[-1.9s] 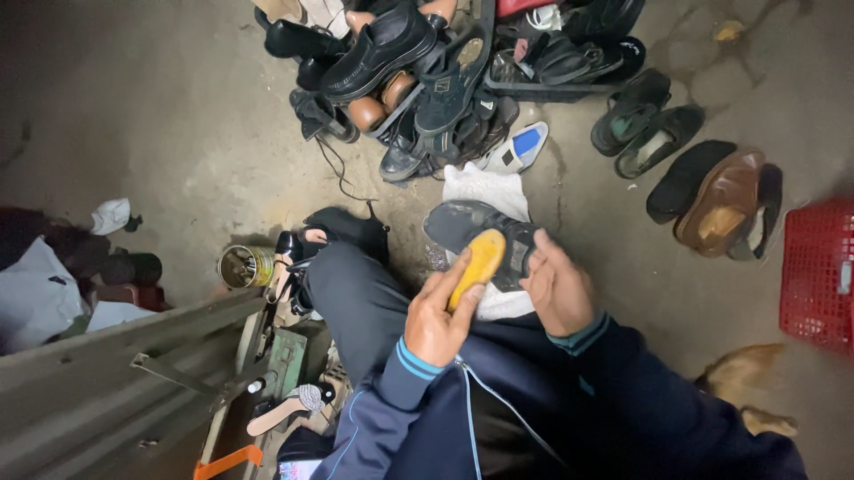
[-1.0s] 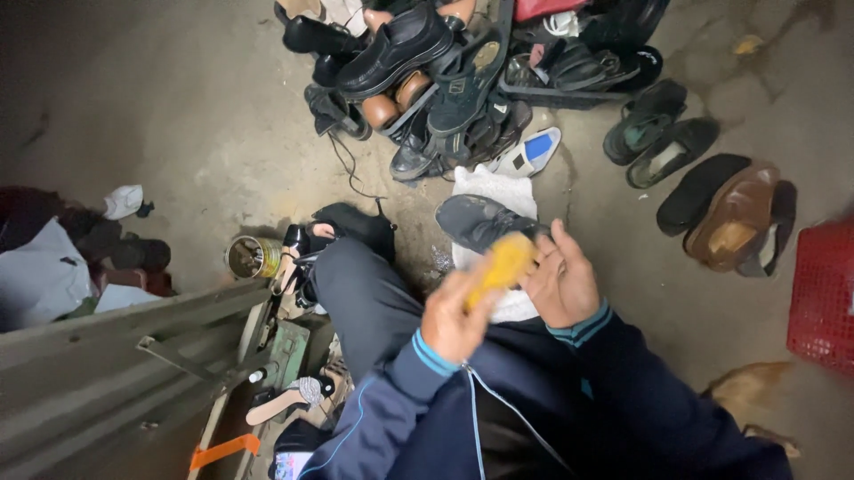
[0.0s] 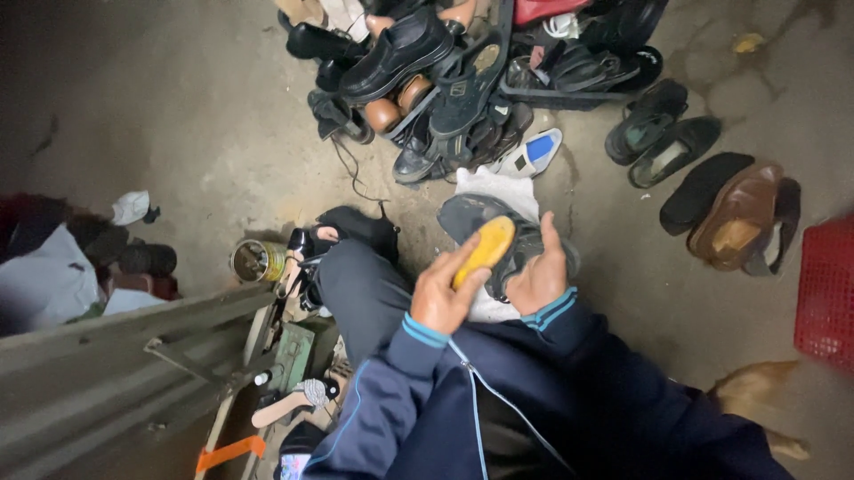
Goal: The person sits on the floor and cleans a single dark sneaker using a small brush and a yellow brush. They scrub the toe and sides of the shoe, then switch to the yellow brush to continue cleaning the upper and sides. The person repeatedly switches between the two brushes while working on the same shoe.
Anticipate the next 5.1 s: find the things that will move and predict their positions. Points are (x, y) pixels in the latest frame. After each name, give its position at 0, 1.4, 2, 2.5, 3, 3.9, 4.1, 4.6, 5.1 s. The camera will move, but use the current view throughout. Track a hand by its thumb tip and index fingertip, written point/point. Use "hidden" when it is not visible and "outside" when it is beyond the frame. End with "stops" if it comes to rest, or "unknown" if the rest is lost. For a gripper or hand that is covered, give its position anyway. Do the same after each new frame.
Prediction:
yellow wooden shoe brush: (488, 247) (452, 240) (462, 248) (475, 253) (452, 244) (457, 205) (479, 239) (463, 212) (452, 254)
dark gray lace-up sneaker: (515, 241) (522, 251) (520, 263) (521, 260) (521, 249) (501, 263) (532, 238) (510, 255) (518, 234)
left hand: (489, 273)/(479, 238) (453, 263)/(437, 235) (462, 275)/(447, 246) (476, 281)/(458, 251) (455, 268)/(437, 233) (457, 240)/(437, 194) (476, 271)/(460, 224) (460, 246)/(439, 200) (454, 289)/(430, 244)
right hand: (543, 207)/(499, 212) (481, 253)/(492, 250) (475, 274)/(512, 303) (468, 287)/(497, 281) (465, 274)/(512, 284) (479, 290)/(518, 285) (506, 262)/(550, 263) (507, 290)/(535, 279) (490, 272)/(506, 267)

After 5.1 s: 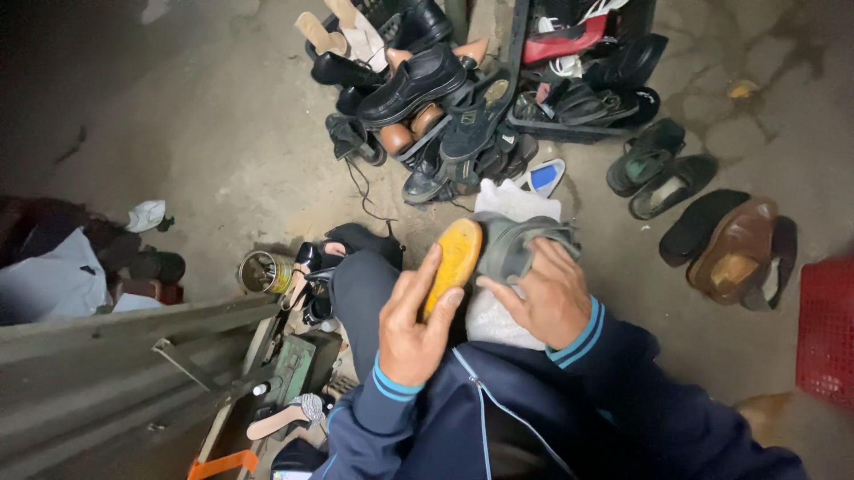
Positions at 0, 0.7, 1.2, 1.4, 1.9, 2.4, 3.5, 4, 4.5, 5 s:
yellow wooden shoe brush: (456, 256) (488, 257) (496, 271) (485, 251) (472, 261) (468, 247) (498, 234) (507, 236) (492, 237) (484, 223)
dark gray lace-up sneaker: (518, 244) (528, 228) (522, 235) (525, 248) (523, 244) (513, 247) (529, 253) (528, 261) (523, 260) (542, 254)
left hand: (457, 290)/(436, 246) (483, 288)/(472, 251) (490, 305)/(485, 268) (480, 283)/(470, 247) (475, 293)/(454, 257) (468, 276)/(451, 243) (494, 263)/(488, 229) (501, 259)/(499, 227) (490, 264)/(484, 235) (486, 257)/(463, 217)
right hand: (491, 279)/(506, 275) (499, 302)/(505, 293) (515, 317)/(545, 323) (524, 324)/(534, 308) (544, 300)/(529, 273) (531, 275)/(525, 286) (532, 298)/(532, 290) (523, 317)/(528, 308) (535, 299)/(529, 285) (569, 280)/(585, 298)

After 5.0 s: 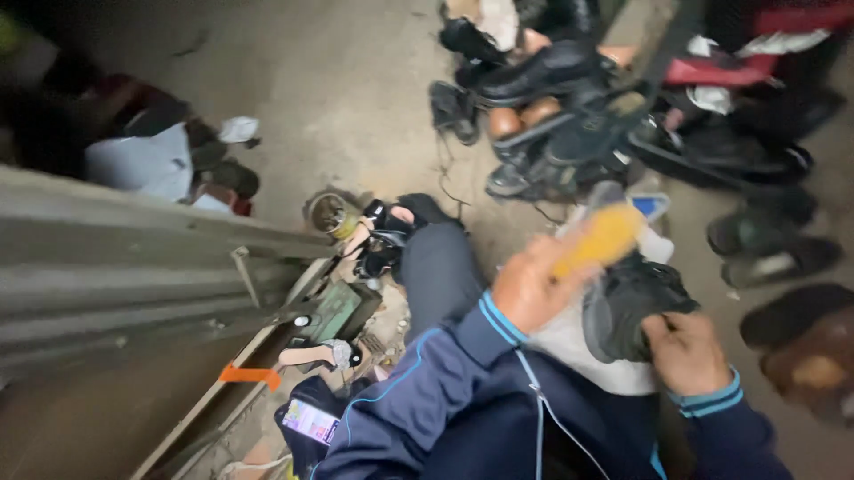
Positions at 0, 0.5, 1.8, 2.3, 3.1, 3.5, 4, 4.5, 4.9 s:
yellow wooden shoe brush: (603, 237) (612, 290) (562, 291) (587, 303) (562, 287) (581, 276) (579, 261) (555, 238) (539, 233)
dark gray lace-up sneaker: (630, 287) (651, 258) (617, 269) (623, 301) (587, 256) (567, 241) (576, 236) (585, 259) (597, 271)
left hand: (590, 272)/(584, 225) (593, 323)/(596, 273) (554, 322)/(548, 278) (576, 333)/(573, 290) (556, 315)/(557, 271) (570, 302)/(579, 262) (569, 286)/(572, 250) (551, 262)/(548, 230) (535, 256)/(530, 222)
right hand: (651, 322)/(663, 346) (662, 307)/(662, 339) (625, 316)/(630, 329) (617, 382)/(641, 331) (632, 250)/(589, 241) (643, 234)/(569, 221) (643, 230)/(588, 224) (630, 227)/(578, 226) (584, 244)/(568, 236)

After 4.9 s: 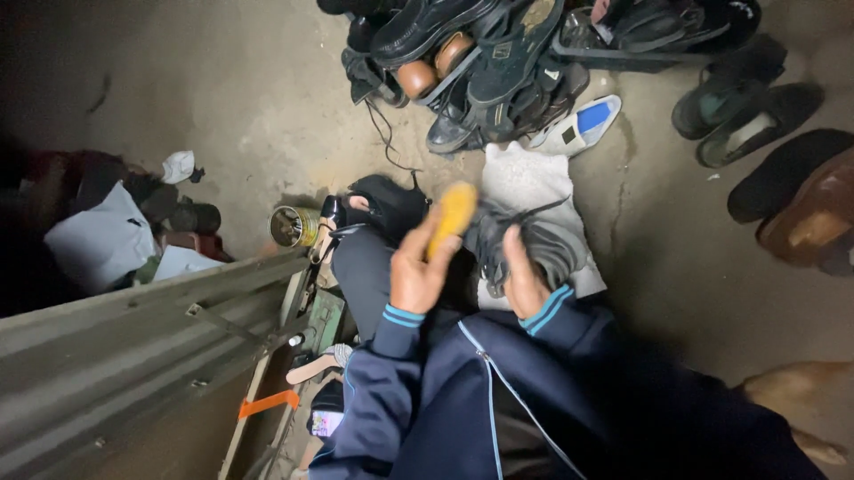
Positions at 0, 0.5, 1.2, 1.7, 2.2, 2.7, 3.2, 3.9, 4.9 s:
yellow wooden shoe brush: (454, 215) (486, 263) (485, 261) (409, 239) (420, 247) (466, 267) (474, 284) (533, 263) (505, 219)
dark gray lace-up sneaker: (518, 240) (545, 255) (547, 257) (515, 247) (521, 232) (535, 239) (546, 254) (552, 293) (542, 276)
left hand: (457, 239)/(440, 207) (483, 292)/(470, 255) (486, 294)/(474, 270) (408, 270)/(393, 238) (409, 254)/(417, 231) (470, 293)/(452, 252) (474, 308)/(463, 268) (525, 298)/(516, 253) (501, 253)/(482, 209)
right hand: (489, 222)/(485, 207) (505, 287)/(482, 274) (464, 298)/(496, 261) (547, 260)/(513, 221) (487, 276)/(489, 256) (470, 277)/(497, 264) (552, 253)/(565, 268) (542, 177)/(536, 198) (577, 210)/(561, 204)

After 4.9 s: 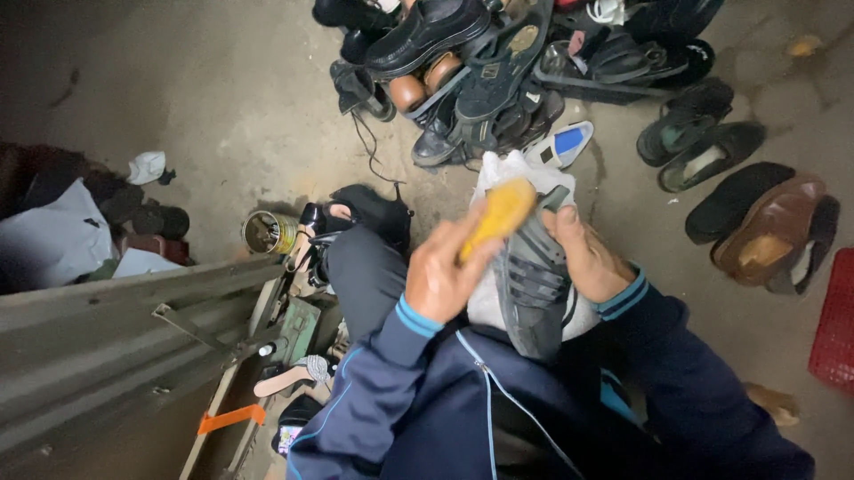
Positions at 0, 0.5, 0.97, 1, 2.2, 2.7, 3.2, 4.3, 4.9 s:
yellow wooden shoe brush: (503, 213) (512, 223) (506, 253) (505, 258) (514, 240) (512, 240) (505, 239) (489, 203) (479, 216)
dark gray lace-up sneaker: (531, 276) (533, 278) (531, 282) (531, 286) (534, 283) (531, 283) (526, 281) (523, 277) (533, 209)
left hand: (498, 246)/(482, 204) (509, 256)/(496, 212) (507, 281)/(493, 234) (508, 290)/(495, 242) outside/(481, 429) (433, 382)/(434, 333) (477, 365)/(478, 342) (481, 233)/(469, 198) (476, 243)/(463, 205)
right hand: (567, 211)/(549, 210) (544, 205)/(532, 187) (540, 211)/(515, 205) (541, 213)/(516, 208) (530, 223)/(518, 230) (525, 223)/(514, 231) (519, 223)/(512, 222) (539, 217)/(532, 200) (507, 246)/(525, 241)

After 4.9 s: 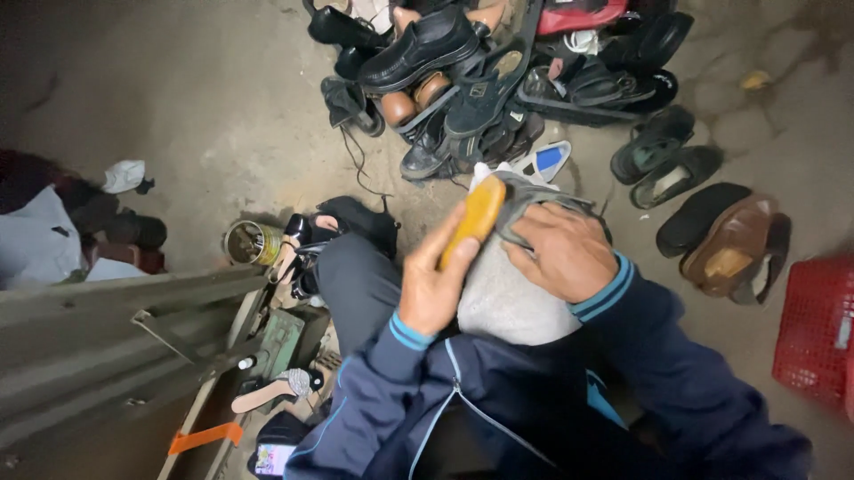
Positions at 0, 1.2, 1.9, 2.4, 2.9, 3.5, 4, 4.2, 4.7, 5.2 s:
yellow wooden shoe brush: (479, 215) (471, 234) (496, 259) (498, 235) (474, 197) (486, 233) (494, 252) (457, 203) (487, 204) (479, 183)
dark gray lace-up sneaker: (528, 211) (546, 209) (544, 209) (520, 228) (524, 226) (524, 237) (513, 224) (503, 218) (507, 218) (510, 212)
left hand: (476, 241)/(463, 205) (466, 256)/(457, 220) (490, 287)/(481, 247) (485, 264)/(481, 230) (472, 229)/(454, 191) (482, 262)/(471, 227) (492, 276)/(485, 240) (455, 227)/(444, 199) (477, 226)/(473, 205) (477, 204)/(464, 189)
right hand: (504, 246)/(520, 242) (487, 266)/(516, 280) (508, 273)/(541, 290) (510, 289)/(549, 302) (535, 294)/(557, 283) (525, 298)/(556, 252) (558, 182)/(518, 188) (535, 178)/(493, 185) (544, 172)/(496, 179) (548, 173)/(522, 183)

